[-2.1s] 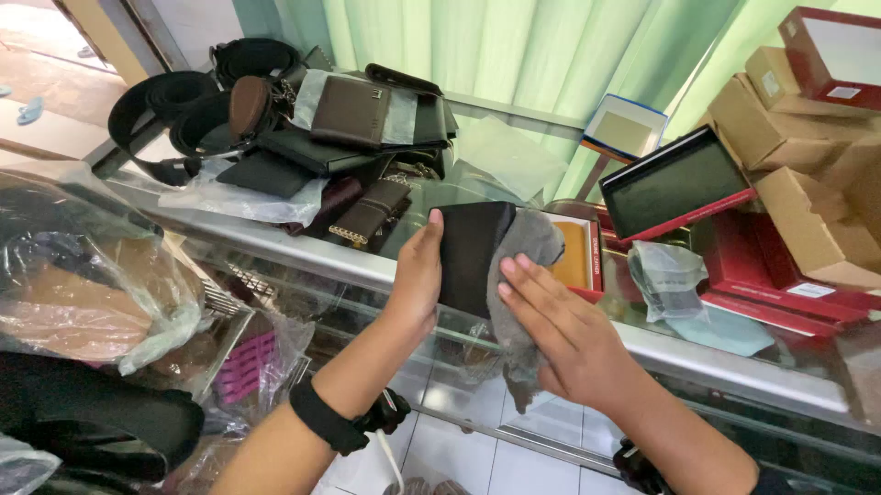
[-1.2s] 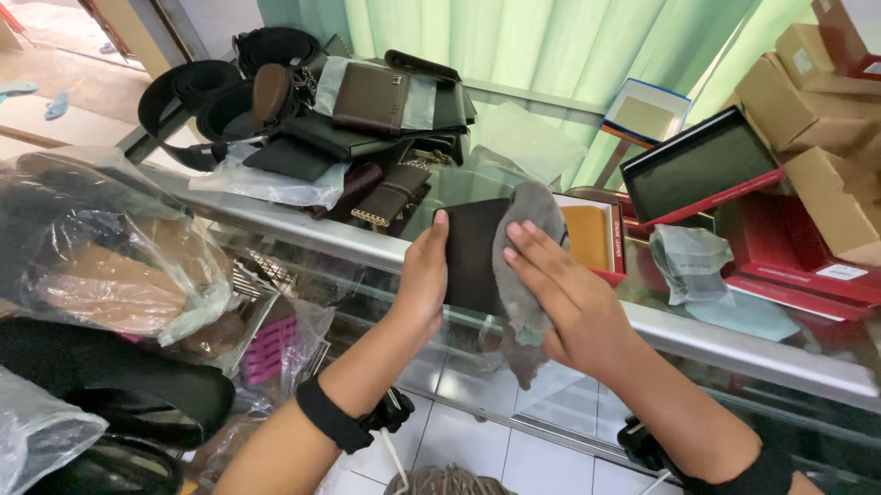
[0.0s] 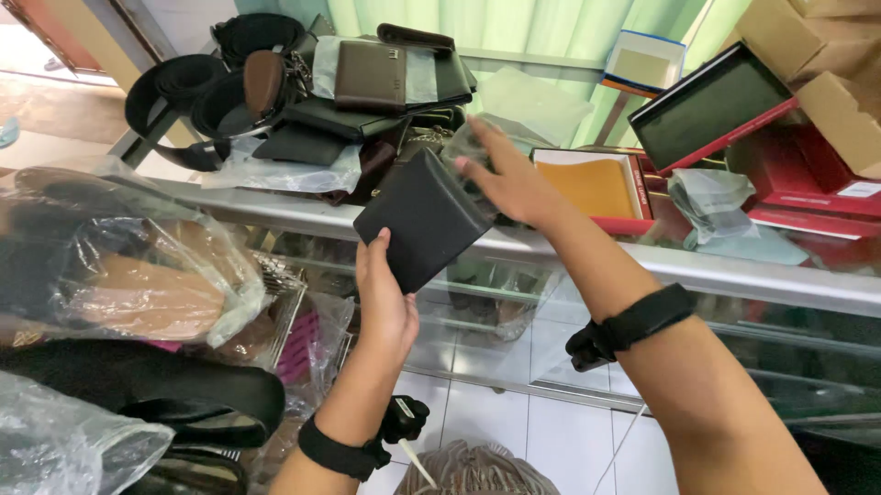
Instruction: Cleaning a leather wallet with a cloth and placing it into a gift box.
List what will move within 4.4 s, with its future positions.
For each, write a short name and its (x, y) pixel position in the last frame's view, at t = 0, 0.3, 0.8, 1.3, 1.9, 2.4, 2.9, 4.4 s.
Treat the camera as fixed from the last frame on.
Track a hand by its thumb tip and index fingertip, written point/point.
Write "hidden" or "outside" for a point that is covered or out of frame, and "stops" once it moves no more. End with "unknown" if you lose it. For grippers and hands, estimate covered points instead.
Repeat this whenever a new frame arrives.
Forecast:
black leather wallet: (421, 220) (458, 216) (469, 213) (515, 202) (586, 190) (588, 192) (674, 158) (607, 211)
gray cleaning cloth: (475, 158) (509, 145) stops
orange wrapping cloth: (589, 188) (560, 186) (557, 184) (631, 118) (599, 176) (594, 190) (556, 180) (604, 215)
left hand: (381, 234)/(384, 217) (418, 230)/(419, 208) (449, 226)/(440, 210) (480, 205)/(479, 188) (563, 188)/(561, 178) (574, 187)/(528, 135) (523, 180)/(535, 158) (574, 209)/(561, 176)
right hand: (462, 163)/(473, 118) (567, 185)/(582, 173) (550, 216)/(580, 193) (682, 94)/(655, 92) (725, 82)/(682, 98) (638, 187)/(642, 147) (683, 159)/(726, 146) (662, 196)/(639, 189)

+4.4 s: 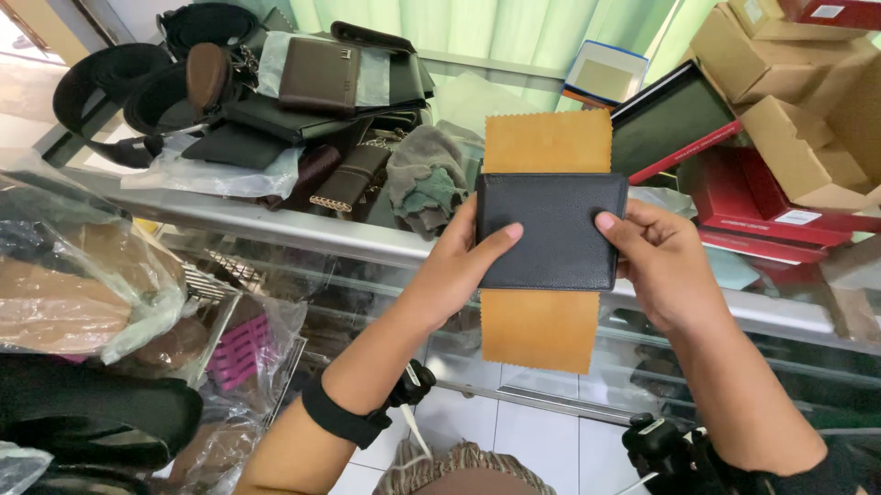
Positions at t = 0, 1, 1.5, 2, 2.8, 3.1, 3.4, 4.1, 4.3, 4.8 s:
black leather wallet: (551, 231) (554, 259) (552, 264) (543, 242) (524, 212) (531, 195) (545, 195) (542, 195) (535, 199) (530, 200)
orange wrapping cloth: (544, 237) (541, 269) (532, 268) (512, 243) (486, 215) (506, 194) (524, 191) (520, 180) (517, 181) (529, 185)
left hand: (514, 228)/(507, 192) (521, 251)/(515, 196) (523, 254)/(521, 202) (518, 261)/(519, 238) (492, 230)/(464, 171) (500, 227)/(460, 158) (513, 228)/(477, 155) (488, 225)/(468, 175) (491, 244)/(479, 183) (497, 255)/(499, 215)
right hand: (605, 219)/(585, 209) (585, 230)/(586, 221) (586, 247)/(566, 211) (585, 237)/(581, 193) (558, 249)/(541, 231) (562, 258)/(569, 178) (595, 176)/(574, 173) (570, 191)/(586, 163) (561, 195)/(581, 172) (551, 200)/(583, 185)

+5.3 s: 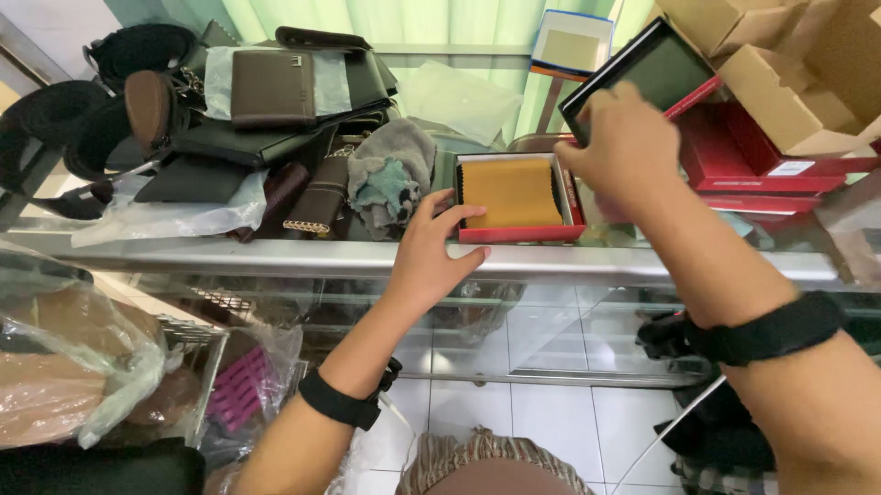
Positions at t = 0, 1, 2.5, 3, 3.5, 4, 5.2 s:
black and red Kickers box lid: (643, 76) (577, 143) (508, 179) (511, 186) (503, 188) (502, 190) (543, 199)
left hand: (486, 253)/(480, 211) (483, 206)/(452, 149) (472, 180)/(453, 155) (489, 251)/(481, 157) (486, 241)/(477, 167) (496, 258)/(476, 176) (518, 249)/(499, 181)
right hand: (562, 150)/(591, 122) (614, 95)/(613, 80) (562, 188)/(567, 174) (562, 195)/(562, 161) (542, 240)/(526, 180) (535, 252)/(529, 192) (566, 249)/(595, 196)

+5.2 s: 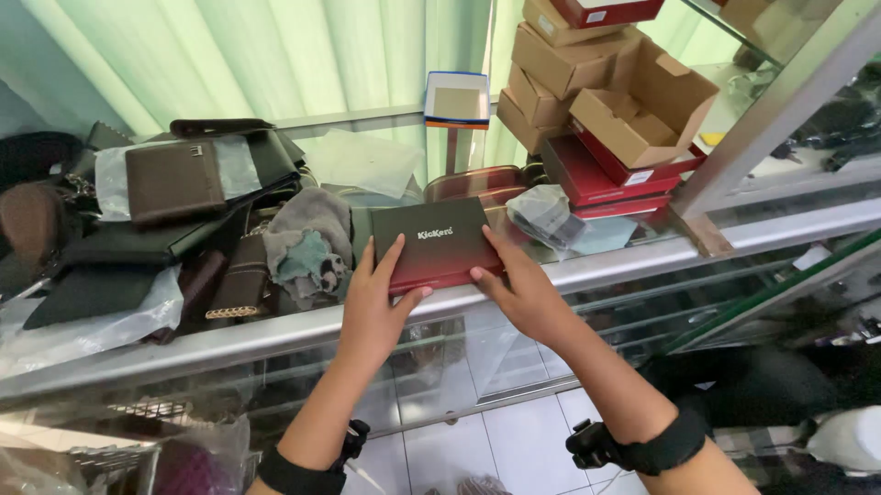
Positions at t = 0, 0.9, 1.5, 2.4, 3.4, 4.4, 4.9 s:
black and red Kickers box lid: (434, 243) outside outside outside outside outside outside
left hand: (430, 290)/(399, 233) (849, 235)/(855, 127) outside outside outside outside outside/(862, 88)
right hand: (474, 281)/(489, 229) outside outside outside outside outside outside

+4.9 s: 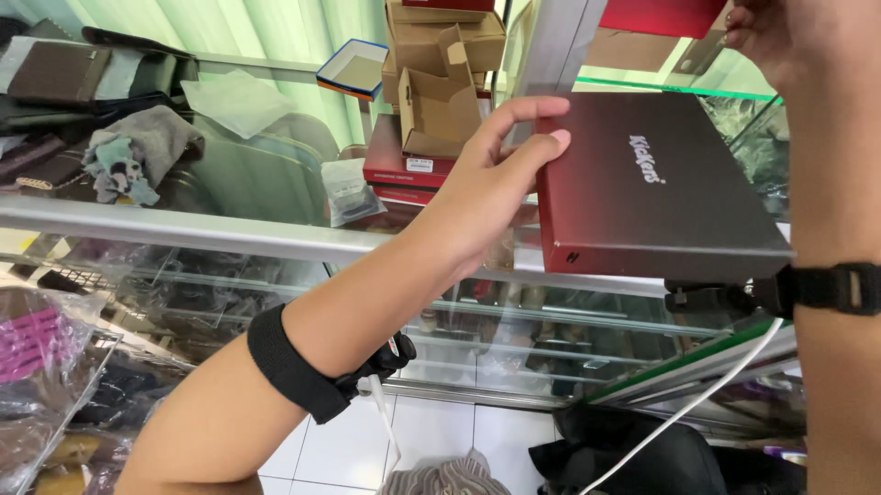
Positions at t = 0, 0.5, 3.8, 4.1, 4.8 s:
black and red Kickers box lid: (650, 183) (614, 187) hidden hidden hidden
red gift box with white base: hidden hidden hidden (788, 57) (551, 134)
left hand: (563, 143)/(565, 109) (551, 159)/(548, 109) (575, 38)/(540, 7) (736, 34)/outside (538, 133)/(489, 50)

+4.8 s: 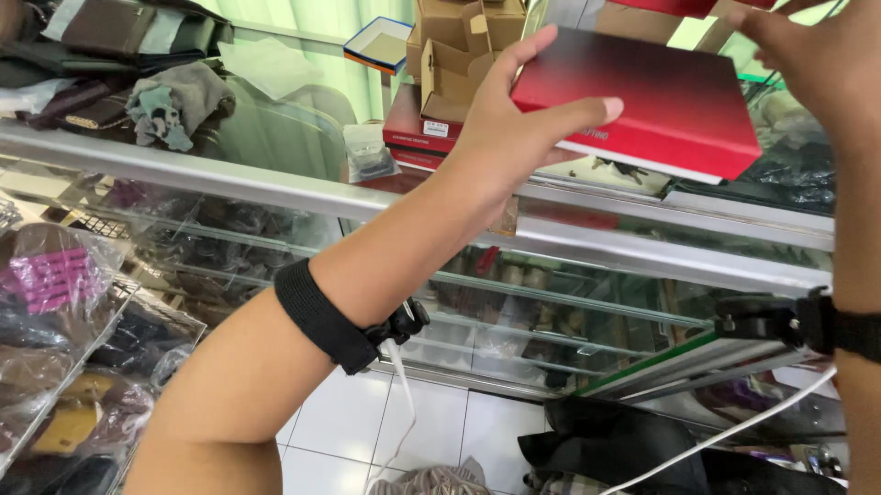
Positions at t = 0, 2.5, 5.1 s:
red gift box with white base: (636, 103) (735, 15) hidden
left hand: (611, 110)/(557, 33) outside (322, 37)/(306, 44)
right hand: (746, 18)/(770, 15) (780, 68)/(795, 15) outside

